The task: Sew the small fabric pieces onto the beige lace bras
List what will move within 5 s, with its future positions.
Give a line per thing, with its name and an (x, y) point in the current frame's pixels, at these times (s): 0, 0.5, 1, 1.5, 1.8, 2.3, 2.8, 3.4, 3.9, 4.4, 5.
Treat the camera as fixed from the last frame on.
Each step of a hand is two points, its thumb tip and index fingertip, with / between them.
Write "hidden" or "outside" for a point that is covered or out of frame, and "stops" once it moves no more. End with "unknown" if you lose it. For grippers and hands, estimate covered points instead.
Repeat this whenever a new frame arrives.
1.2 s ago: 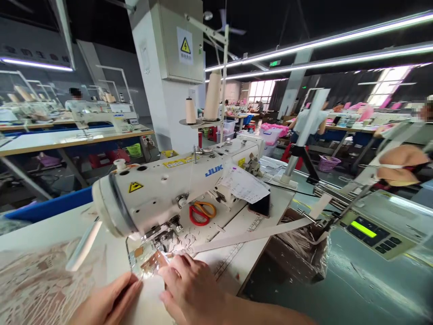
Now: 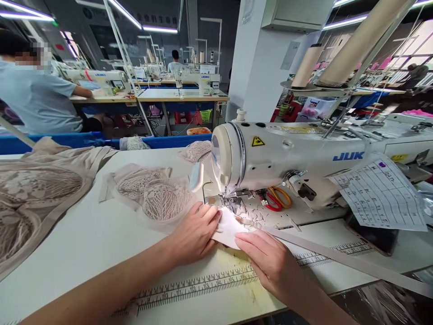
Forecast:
beige lace bra: (156, 194) (154, 194) (154, 191) (154, 187) (154, 185) (154, 183) (155, 182) (152, 180) (151, 190) (160, 232) (166, 216)
left hand: (217, 234)/(221, 217) (222, 229)/(221, 219) (217, 224)/(222, 211) (220, 234)/(222, 235) (216, 222)/(219, 224) (215, 213)/(218, 215) (212, 212)/(218, 214) (192, 204)/(207, 196) (145, 204)/(147, 204) (157, 162)/(154, 171) (217, 190)/(217, 193)
right hand: (256, 248)/(235, 245) (255, 248)/(235, 242) (243, 240)/(228, 239) (241, 239)/(228, 231) (238, 234)/(226, 226) (237, 229)/(224, 221) (237, 230)/(224, 222) (238, 231)/(225, 222) (236, 240)/(220, 233) (194, 259)/(197, 265) (232, 228)/(235, 234)

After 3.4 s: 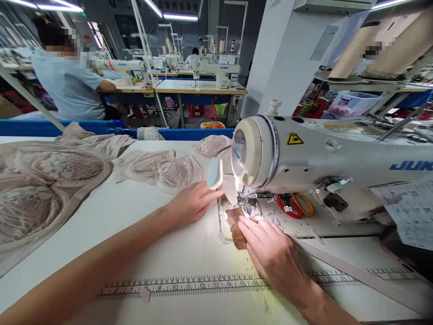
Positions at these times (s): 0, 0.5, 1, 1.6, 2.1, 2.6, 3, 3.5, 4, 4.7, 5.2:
beige lace bra: (169, 172) (166, 181) (175, 225) (180, 209) (176, 204) (175, 220) (177, 218) (174, 215) (176, 214) (177, 205) (178, 196)
left hand: (206, 200)/(223, 193) (160, 195)/(162, 194) (175, 154)/(171, 163) (232, 188)/(231, 191) (223, 221)/(239, 223) (227, 253)/(234, 228) (232, 241)/(241, 220) (231, 236)/(242, 214) (232, 234)/(242, 211) (242, 228)/(240, 229) (235, 213)/(237, 214)
right hand: (255, 235)/(241, 224) (253, 244)/(235, 235) (211, 261)/(210, 265) (248, 230)/(250, 237) (218, 264)/(213, 273) (270, 249)/(253, 251) (275, 249)/(254, 242) (274, 247)/(252, 243) (272, 245)/(252, 245) (258, 232)/(246, 222) (257, 233)/(244, 222)

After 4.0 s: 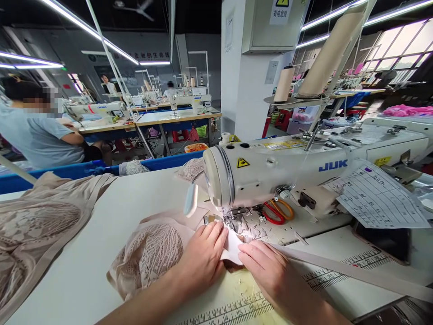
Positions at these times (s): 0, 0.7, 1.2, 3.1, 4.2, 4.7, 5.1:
beige lace bra: (158, 250) (159, 240) (159, 230) (178, 178) stops
beige lace bra: (28, 237) (28, 237) (28, 237) outside (121, 253) (122, 258) (120, 263)
left hand: (221, 257)/(228, 231) (228, 249)/(227, 251) (220, 234)/(223, 234) outside/(4, 236) (207, 243)/(207, 245) (209, 240)/(208, 242) (217, 257)/(223, 247)
right hand: (255, 260)/(239, 265) (243, 249)/(231, 241) (242, 250)/(229, 242) unknown

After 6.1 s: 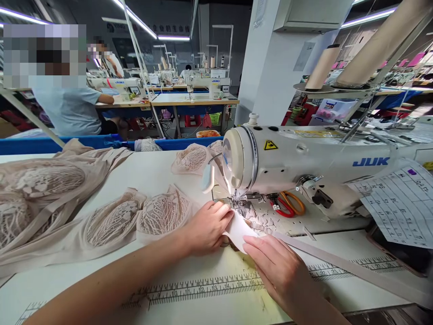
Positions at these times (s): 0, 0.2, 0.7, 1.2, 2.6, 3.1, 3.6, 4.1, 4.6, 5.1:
beige lace bra: (142, 218) (141, 218) (142, 217) (144, 215) (145, 212) (139, 206) (158, 242) (171, 224) (167, 207) (160, 216)
left hand: (226, 234)/(232, 220) (226, 232)/(233, 219) (226, 233)/(233, 226) (228, 231)/(232, 232) (220, 210)/(226, 211) (180, 215)/(190, 204) (176, 191)/(175, 195) (192, 184)/(197, 179) (223, 187)/(225, 189) (204, 266)/(221, 240)
right hand: (261, 251)/(242, 248) (261, 252)/(241, 249) (247, 241)/(235, 245) (249, 241)/(237, 232) (246, 235)/(233, 225) (249, 238)/(234, 227) (202, 283)/(197, 256) (237, 239)/(232, 241) (209, 269)/(214, 270) (227, 265)/(219, 268)

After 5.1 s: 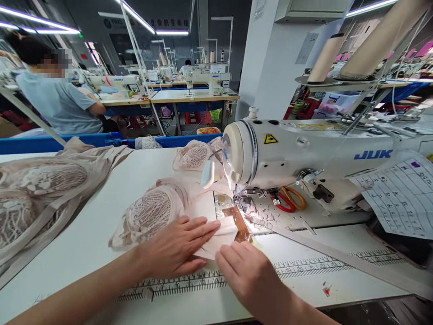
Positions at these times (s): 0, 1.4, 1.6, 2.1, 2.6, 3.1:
beige lace bra: (161, 212) (176, 218) (176, 218) (174, 210) (175, 204) (174, 202)
left hand: (205, 259)/(222, 235) (223, 229)/(237, 210) (223, 229)/(237, 210) (227, 222)/(236, 215) (228, 213)/(229, 215) (229, 207)/(230, 208)
right hand: (227, 258)/(220, 262) (264, 238)/(247, 241) (266, 237)/(247, 239) (251, 229)/(240, 222) (249, 226)/(238, 218) (251, 225)/(238, 218)

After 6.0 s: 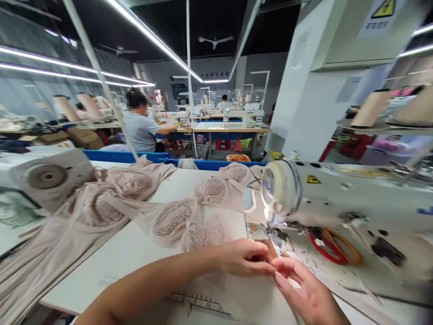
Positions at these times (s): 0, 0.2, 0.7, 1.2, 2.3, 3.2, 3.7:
beige lace bra: (186, 230) (188, 225) (192, 223) (194, 222) (199, 218) (201, 216) (201, 214)
left hand: (270, 268)/(261, 270) (251, 244)/(247, 251) (252, 251)/(261, 248) (257, 278)/(262, 251) (255, 249)/(264, 238) (259, 247)/(262, 250) (257, 241)/(262, 245)
right hand: (278, 269)/(273, 266) (290, 284)/(279, 275) (286, 292)/(284, 294) (308, 298)/(284, 288) (288, 275)/(271, 271) (286, 268)/(271, 256) (285, 266)/(270, 254)

